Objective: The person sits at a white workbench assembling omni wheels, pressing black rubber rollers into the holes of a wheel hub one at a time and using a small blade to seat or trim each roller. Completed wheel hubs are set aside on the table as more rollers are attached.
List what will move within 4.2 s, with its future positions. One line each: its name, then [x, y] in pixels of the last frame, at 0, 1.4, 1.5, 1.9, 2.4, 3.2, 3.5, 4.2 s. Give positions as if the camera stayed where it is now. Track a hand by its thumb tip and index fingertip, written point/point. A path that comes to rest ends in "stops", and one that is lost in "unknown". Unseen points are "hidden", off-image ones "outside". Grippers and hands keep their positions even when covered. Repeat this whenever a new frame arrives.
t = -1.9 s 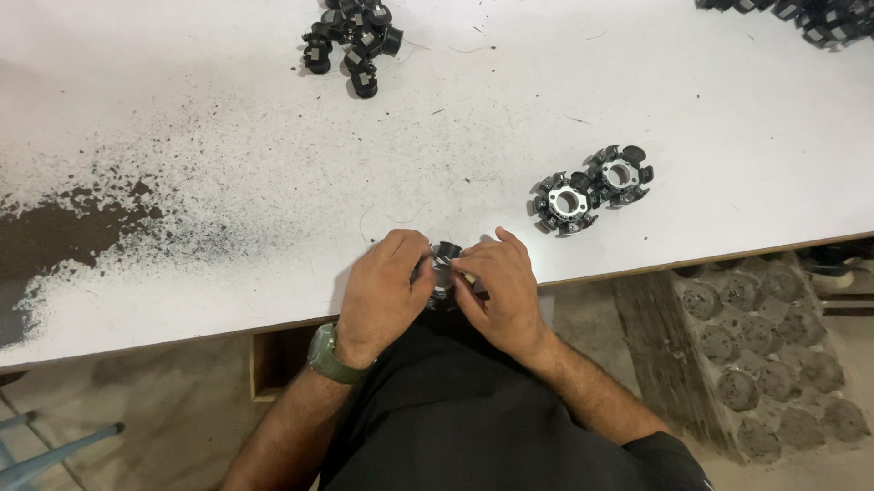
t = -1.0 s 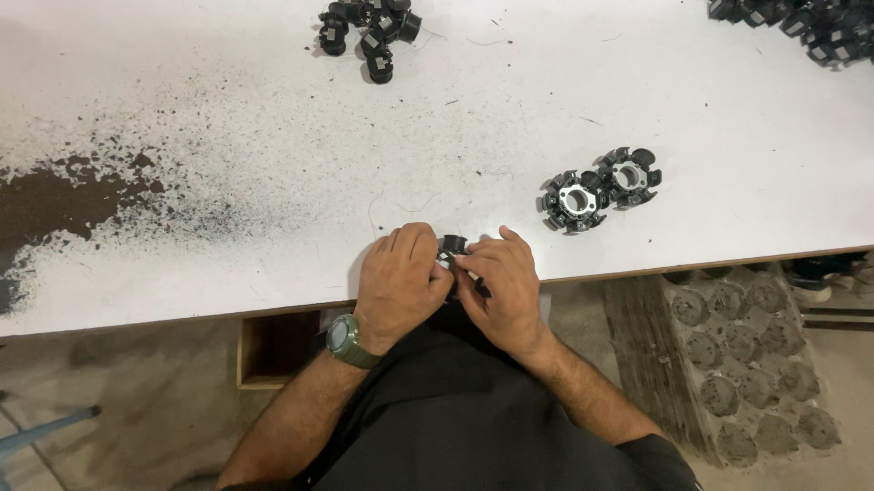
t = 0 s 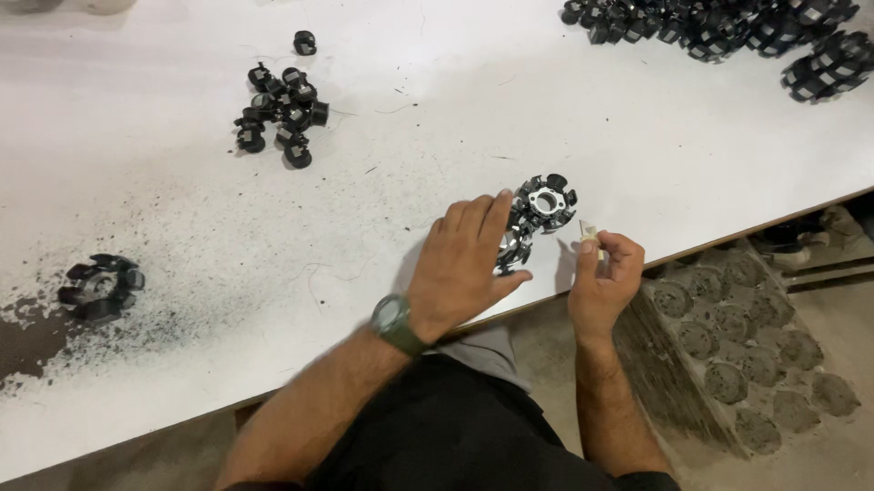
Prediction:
small blade with yellow taped grip: [590, 236] [605, 262] [607, 257] [478, 254] [455, 271] [452, 286] [438, 312] [435, 325]
black wheel hub with metal center: [100, 286] [100, 286] [100, 286] [100, 286] [215, 290] [402, 307] [411, 312] [403, 318]
left hand: [524, 280]/[501, 195] [464, 286]/[468, 240] [416, 336]/[414, 283] [204, 351]/[157, 328] [247, 334]/[171, 251] [410, 325]/[410, 299] [410, 316]/[397, 293] [403, 321]/[397, 308]
right hand: [589, 243]/[603, 234] [605, 271]/[623, 269] [607, 268]/[622, 262] [481, 258]/[483, 245] [458, 277]/[461, 263] [450, 302]/[452, 288] [432, 318]/[433, 301] [429, 325]/[427, 314]

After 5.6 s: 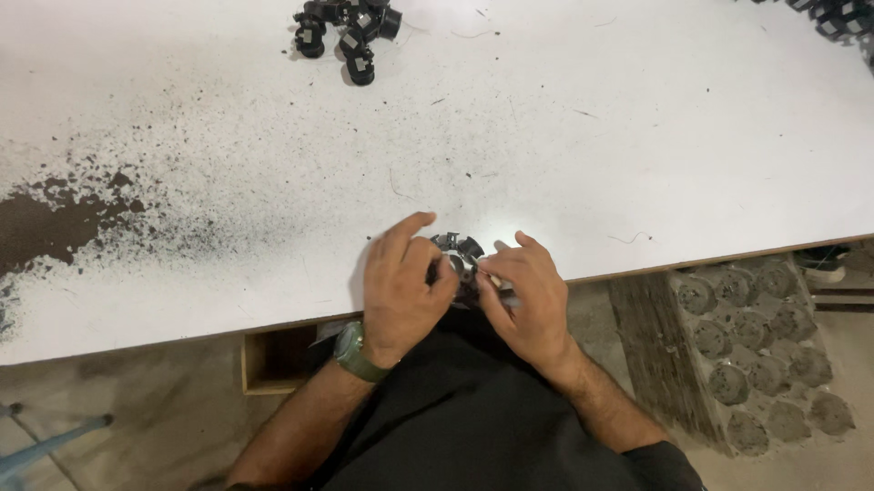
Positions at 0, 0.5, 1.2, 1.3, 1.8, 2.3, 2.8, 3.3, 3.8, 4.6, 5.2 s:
small blade with yellow taped grip: [490, 278] [492, 262] [484, 273] [484, 276] [479, 278] [478, 275] [530, 237] [528, 231] [529, 234] [528, 230] [529, 237]
black wheel hub with metal center: [455, 269] [454, 267] [458, 270] [458, 270] [458, 270] [458, 270] [531, 213] stops
black wheel hub with metal center: hidden [115, 186] [115, 186] [115, 186] [115, 186] [115, 186] [119, 179] [306, 211] [408, 259] [417, 265] [418, 268]
left hand: [441, 256]/[434, 257] [443, 254]/[441, 242] [446, 255]/[444, 244] [446, 258]/[445, 242] [443, 264]/[440, 249] [441, 267]/[437, 250] [177, 182]/[43, 135] [347, 243]/[271, 164] [451, 284]/[379, 210] [436, 268]/[417, 260] [395, 276]/[378, 258]
right hand: [483, 277]/[487, 265] [482, 259]/[489, 249] [473, 273]/[479, 263] [473, 274]/[477, 264] [468, 275]/[473, 267] [470, 273]/[472, 264] [521, 238]/[525, 228] stops

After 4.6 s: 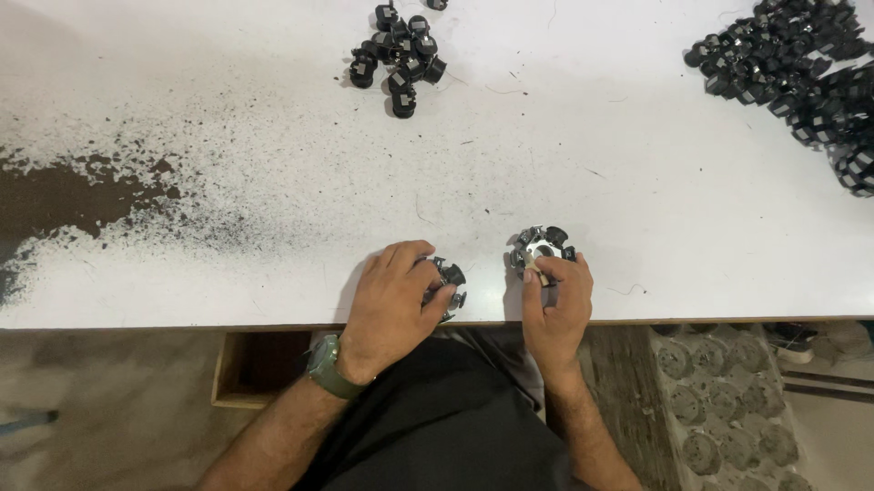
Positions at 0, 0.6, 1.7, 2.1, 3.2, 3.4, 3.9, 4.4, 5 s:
small blade with yellow taped grip: [537, 270] [538, 277] [484, 296] [472, 302] [474, 305] [467, 304] [486, 292] [472, 297] [473, 306]
left hand: [450, 293]/[433, 283] [412, 295]/[399, 276] [436, 295]/[435, 282] [438, 299]/[437, 283] [439, 294]/[432, 290] [438, 294]/[432, 290] [421, 282]/[414, 258] [427, 283]/[425, 271] [430, 282]/[429, 269]
right hand: [530, 273]/[538, 264] [528, 276]/[537, 269] [490, 305]/[498, 293] [464, 305]/[467, 290] [464, 307]/[468, 294] [460, 306]/[463, 293] [480, 296]/[486, 284] [464, 297]/[470, 285] [461, 303]/[468, 293]

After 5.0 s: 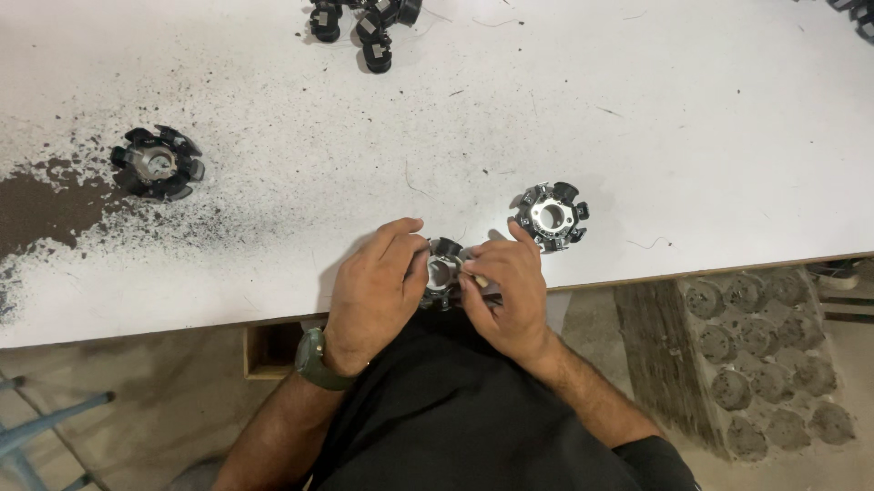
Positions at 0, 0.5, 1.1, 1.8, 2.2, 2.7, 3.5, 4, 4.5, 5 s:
small blade with yellow taped grip: [475, 278] [470, 280] [471, 286] [469, 287] [466, 283] [462, 288] [525, 245] [577, 203] [554, 244] [488, 274]
black wheel hub with metal center: [550, 215] [550, 215] [550, 215] [550, 215] [550, 215] [550, 215] [550, 215] [621, 183] [634, 183] [634, 183]
black wheel hub with metal center: [440, 273] [441, 276] [442, 277] [443, 276] [440, 277] [441, 275] [506, 245] [558, 206] [571, 206] [571, 206]
black wheel hub with metal center: [157, 164] [157, 164] [157, 164] [157, 164] [157, 164] [157, 164] [157, 164] [267, 187] [446, 254] [452, 259]
left hand: [427, 258]/[423, 244] [429, 268]/[427, 251] [427, 269]/[423, 255] [428, 259]/[423, 247] [422, 267]/[419, 256] [420, 277]/[418, 256] [236, 203]/[134, 165] [316, 248]/[233, 139] [480, 284]/[437, 218] [454, 267]/[445, 250]
right hand: [463, 276]/[468, 266] [459, 279]/[462, 270] [457, 282]/[462, 274] [458, 285]/[466, 276] [453, 282]/[459, 271] [451, 286]/[455, 275] [516, 240]/[521, 233] [569, 205]/[578, 198] [550, 251]/[565, 243] [480, 277]/[488, 265]

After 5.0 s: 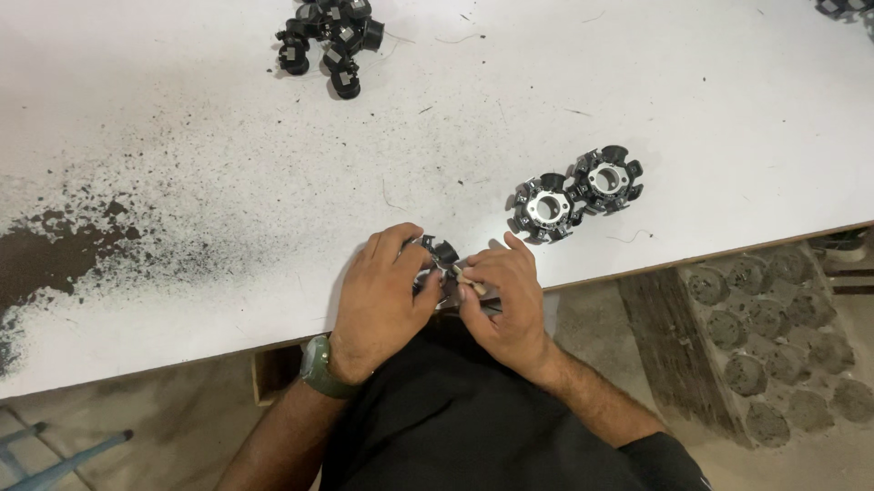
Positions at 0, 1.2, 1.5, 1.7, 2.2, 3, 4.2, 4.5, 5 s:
small blade with yellow taped grip: [470, 281] [463, 277] [465, 279] [454, 273] [477, 260] [465, 265] [456, 280] [457, 282] [448, 274]
black wheel hub with metal center: [434, 270] [432, 270] [431, 272] [432, 273] [422, 278] [427, 277] [428, 282] stops
left hand: [437, 277]/[425, 262] [437, 268]/[427, 264] [433, 271]/[424, 262] [430, 269]/[423, 263] [409, 271]/[394, 258] [415, 264]/[414, 251] [417, 264]/[412, 252] [414, 273]/[411, 259] [413, 272]/[410, 260]
right hand: [463, 285]/[468, 273] [455, 279]/[456, 267] [455, 282]/[457, 268] [453, 279]/[451, 270] [464, 262]/[469, 253] [454, 266]/[460, 255] [445, 283]/[446, 269] [445, 286]/[447, 272] [440, 278]/[439, 265]

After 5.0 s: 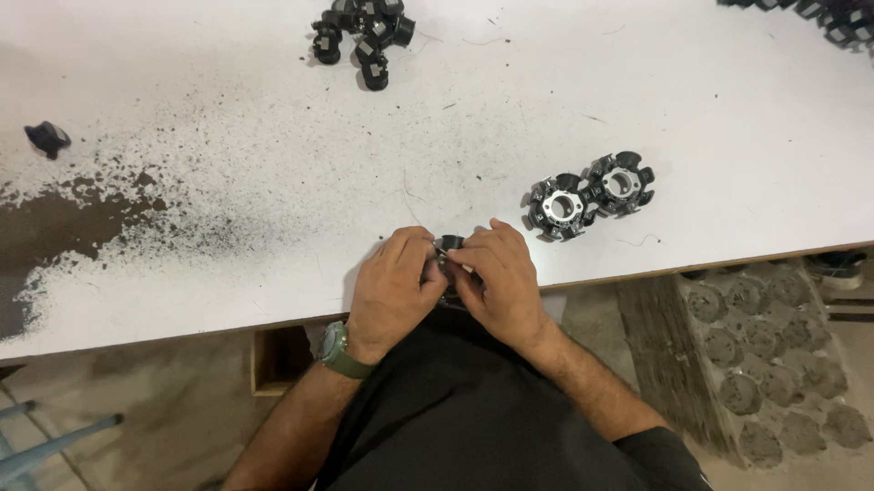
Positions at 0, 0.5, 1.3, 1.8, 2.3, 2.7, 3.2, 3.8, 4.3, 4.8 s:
small blade with yellow taped grip: [462, 266] [457, 187] [457, 187] [457, 187] [457, 187] [461, 197] [495, 201] [495, 214] [491, 230] [497, 229]
black wheel hub with metal center: [620, 183] [620, 183] [643, 173] [794, 105] outside stops
black wheel hub with metal center: [561, 206] [561, 206] [593, 216] [755, 120] [844, 75] stops
black wheel hub with metal center: [448, 269] [445, 270] [610, 204] [772, 102] [845, 61] stops
small black roller: [46, 138] [46, 138] [46, 138] [46, 138] [46, 138] [46, 138] [46, 138] [259, 198] [411, 240] [409, 238]
small black roller: hidden hidden hidden hidden hidden hidden [17, 137] [263, 180] [406, 205] [418, 210]
left hand: [429, 261]/[428, 248] [397, 253]/[395, 241] [396, 255]/[397, 246] [397, 258]/[398, 248] [439, 338]/[440, 328] [437, 232]/[403, 171] [338, 351]/[342, 323] [152, 102]/[117, 82] [443, 261]/[421, 186] [419, 247]/[405, 225]
right hand: [454, 269]/[455, 254] [444, 313]/[456, 281] [563, 226]/[590, 221] [699, 144]/[775, 113] [502, 308]/[491, 270] [474, 204]/[453, 186] [506, 208]/[512, 203] [506, 217]/[508, 215] [503, 237]/[508, 223] [507, 244]/[505, 235]

